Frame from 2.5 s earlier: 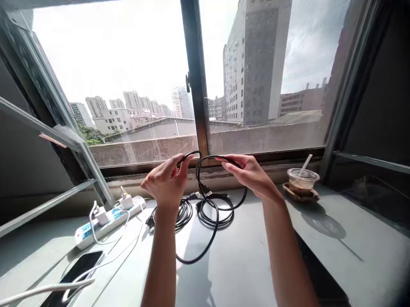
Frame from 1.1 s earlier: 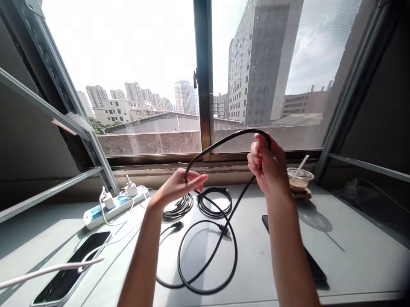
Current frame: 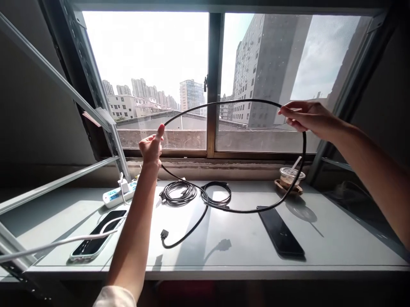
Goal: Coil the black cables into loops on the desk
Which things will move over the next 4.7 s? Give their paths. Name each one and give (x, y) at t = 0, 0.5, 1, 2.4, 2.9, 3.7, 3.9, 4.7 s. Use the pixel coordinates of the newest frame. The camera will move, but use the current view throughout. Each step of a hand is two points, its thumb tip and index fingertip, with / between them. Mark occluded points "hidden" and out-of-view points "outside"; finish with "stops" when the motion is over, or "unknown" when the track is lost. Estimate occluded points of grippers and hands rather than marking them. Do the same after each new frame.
black cable: (231, 175) (230, 150) (228, 73) (216, 145) (231, 171) (225, 189) (228, 167) (234, 163)
left hand: (164, 125)/(160, 142) (149, 126)/(135, 145) unknown
right hand: (279, 112)/(275, 116) (312, 111)/(314, 126) (354, 67)/(335, 91) (270, 18)/(268, 52) (279, 151)/(276, 155) (234, 142)/(228, 141) (240, 126)/(234, 122) (257, 130)/(254, 132)

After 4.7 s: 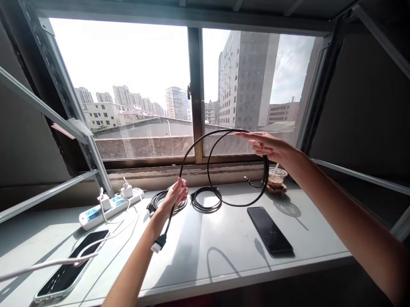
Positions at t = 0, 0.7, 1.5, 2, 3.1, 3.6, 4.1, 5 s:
black cable: (221, 169) (200, 176) (210, 201) (207, 200) (213, 177) (210, 190) (209, 198) (207, 201)
black cable: (163, 203) (163, 203) (163, 203) (163, 203) (163, 203) (163, 203) (163, 203) (166, 191)
left hand: (181, 176)/(185, 188) (202, 182)/(209, 181) (195, 193)/(190, 197) (204, 187)/(199, 183) (194, 179)/(187, 198) (197, 183)/(190, 187) (194, 188)/(193, 183) (173, 195)/(172, 194)
right hand: (239, 136)/(237, 137) (232, 174)/(225, 167) (231, 181)/(227, 179) (223, 185)/(224, 159) (232, 173)/(240, 189) (226, 176)/(234, 185) (221, 189)/(219, 188) (227, 189)/(225, 185)

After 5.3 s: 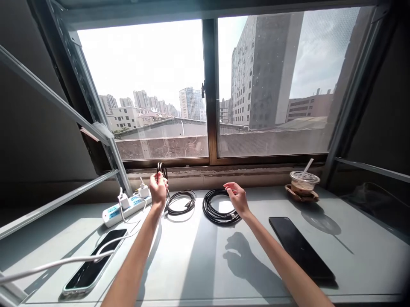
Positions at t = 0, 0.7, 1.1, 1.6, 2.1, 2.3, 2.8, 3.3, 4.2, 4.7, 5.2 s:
black cable: (163, 183) (194, 184) (205, 159) (212, 169) (213, 175) (218, 173) (232, 184) (224, 183) (240, 183) (230, 178) (224, 164)
left hand: (162, 171)/(163, 175) (203, 153)/(203, 163) (167, 149)/(171, 155) (154, 152)/(163, 152) (185, 159)/(179, 148) (178, 161)/(179, 159) (186, 160)/(195, 172) (203, 184)/(196, 198) (226, 181)/(223, 159) (212, 155)/(208, 172) unknown
right hand: (227, 187)/(224, 187) (204, 158)/(198, 167) (265, 142)/(258, 145) (283, 138)/(273, 143) (288, 141)/(275, 144) (309, 141)/(295, 147) (331, 140)/(316, 145) (300, 140)/(289, 138) (237, 162)/(233, 155) (233, 164)/(227, 154) (233, 155)/(227, 145)

